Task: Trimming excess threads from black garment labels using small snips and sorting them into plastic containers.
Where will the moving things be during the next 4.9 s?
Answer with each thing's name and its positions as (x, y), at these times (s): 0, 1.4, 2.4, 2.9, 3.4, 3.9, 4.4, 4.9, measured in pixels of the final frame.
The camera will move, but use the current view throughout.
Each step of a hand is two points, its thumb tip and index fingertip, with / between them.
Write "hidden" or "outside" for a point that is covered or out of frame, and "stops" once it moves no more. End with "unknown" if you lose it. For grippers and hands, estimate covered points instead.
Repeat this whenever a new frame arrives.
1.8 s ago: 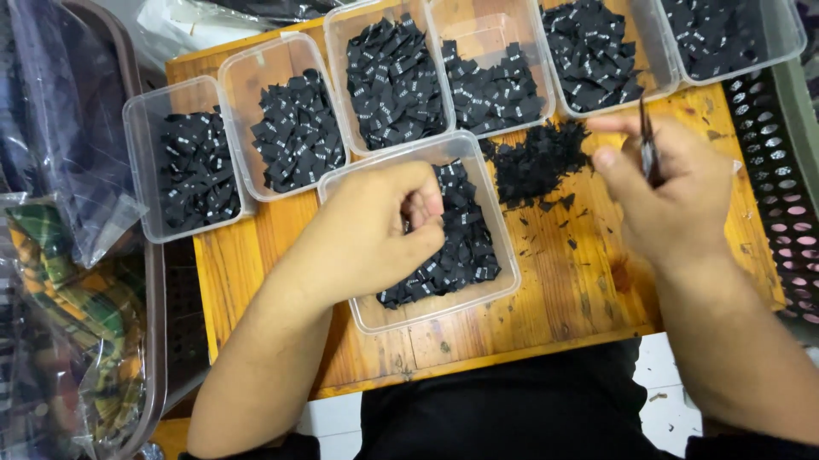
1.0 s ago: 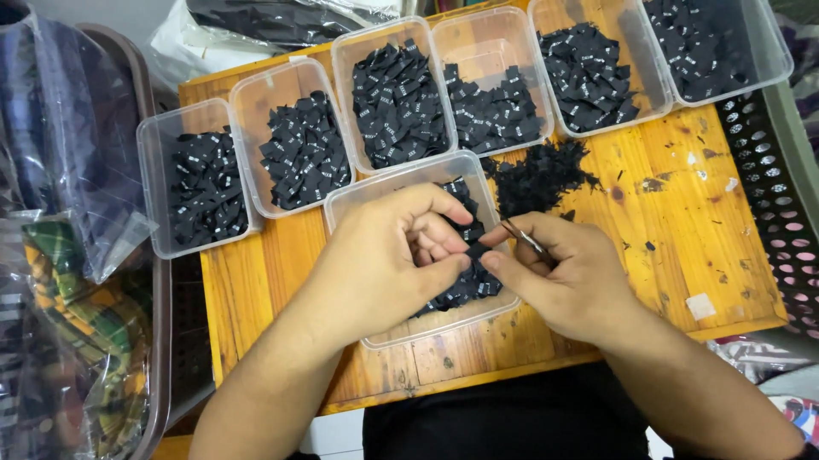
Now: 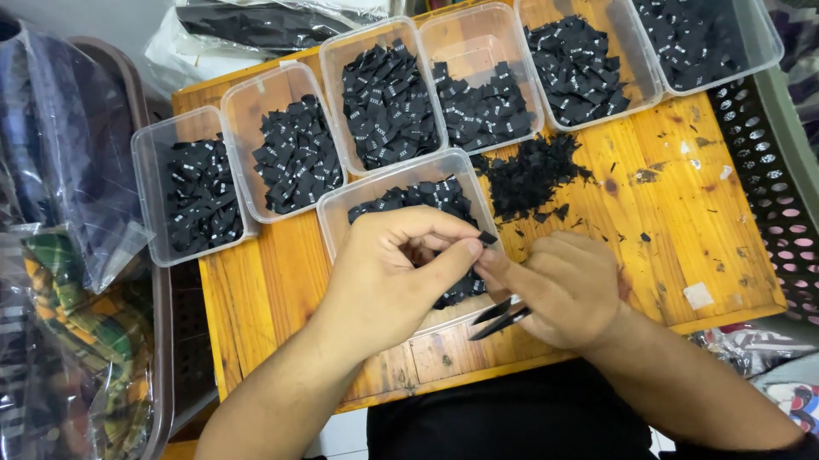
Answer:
small black thread snips: (500, 318) (510, 242) (508, 244) (541, 239) (554, 236) (561, 247) (584, 225) (559, 225)
small black garment label: (488, 238) (487, 230) (490, 232) (496, 245) (501, 257) (506, 269) (517, 250) hidden
left hand: (476, 241)/(487, 250) (486, 239)/(491, 236) (486, 242)/(492, 241) (500, 252)/(508, 240) (503, 267)/(517, 258) (505, 285)/(501, 213) (499, 266)/(505, 219) (418, 183)/(428, 183)
right hand: (478, 266)/(481, 251) (525, 259)/(510, 267) (517, 262)/(504, 261) (558, 244)/(523, 258) (549, 260)/(511, 247) (518, 269)/(516, 262) (533, 241)/(531, 247) (524, 239)/(513, 205)

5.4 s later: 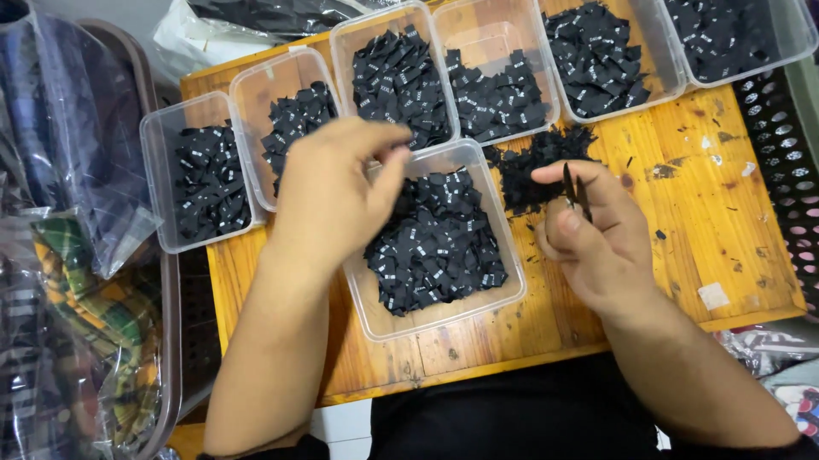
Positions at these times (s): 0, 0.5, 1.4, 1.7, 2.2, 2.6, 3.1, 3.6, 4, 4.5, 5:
small black thread snips: (577, 198) (586, 192) (564, 215) (550, 249) (573, 253) (559, 273) (512, 263) stops
small black garment label: hidden hidden hidden (486, 234) (508, 256) (499, 271) (470, 262) (478, 260) stops
left hand: (406, 149)/(412, 131) (410, 203)/(407, 215) (427, 236)/(434, 232) (465, 260)/(472, 259) (488, 292)/(487, 281) (492, 282)/(495, 269) (465, 264)/(468, 263) (477, 269)/(478, 266) stops
right hand: (562, 212)/(541, 178) (570, 204)/(550, 173) (542, 218)/(526, 187) (506, 255)/(505, 229) (529, 253)/(528, 246) (514, 274)/(514, 271) (517, 284)/(494, 260) (512, 286)/(495, 261) (514, 285)/(497, 263) (512, 280)/(502, 266) (510, 280)/(504, 264)

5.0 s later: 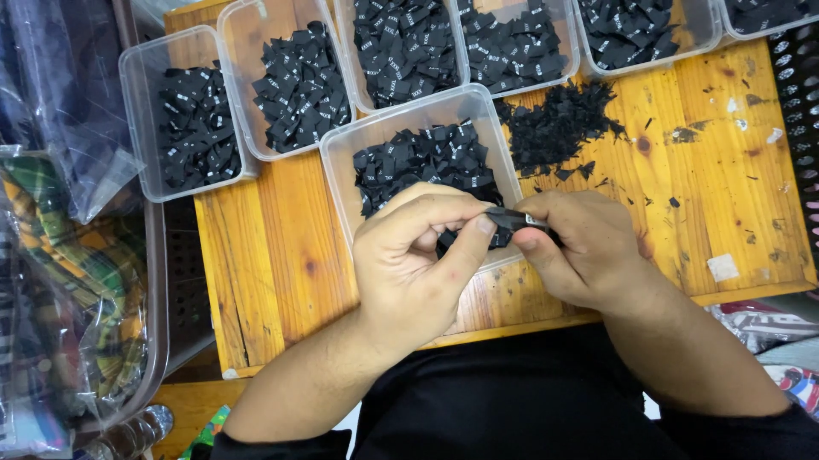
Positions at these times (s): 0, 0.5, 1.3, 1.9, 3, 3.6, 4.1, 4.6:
small black thread snips: (522, 221) (525, 225) (528, 229) (591, 178) (531, 221) stops
left hand: (489, 217)/(486, 214) (489, 221)/(491, 221) (500, 225)/(500, 225) (501, 232)/(486, 202) (498, 226)/(497, 215) (497, 224)/(499, 217) stops
right hand: (522, 237)/(514, 223) (526, 240)/(517, 230) (525, 244)/(519, 230) (568, 198)/(550, 184) (522, 244)/(509, 217) (522, 244)/(509, 221) (531, 243)/(513, 226) (525, 238)/(512, 228)

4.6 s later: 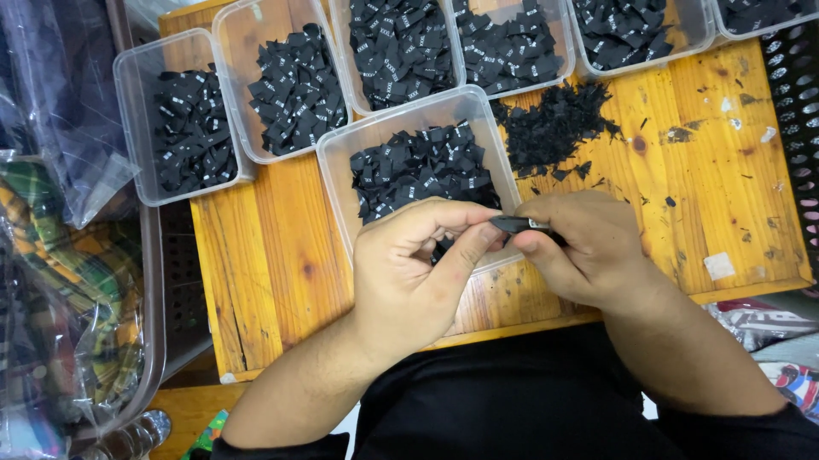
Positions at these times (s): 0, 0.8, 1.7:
small black thread snips: (527, 226) (578, 213) (554, 218)
small black garment label: (496, 222) (515, 181) (515, 233)
left hand: (499, 227)/(497, 221) (486, 243)/(515, 194) (506, 238)/(504, 230)
right hand: (521, 239)/(509, 229) (542, 222)/(533, 203) (517, 236)/(519, 226)

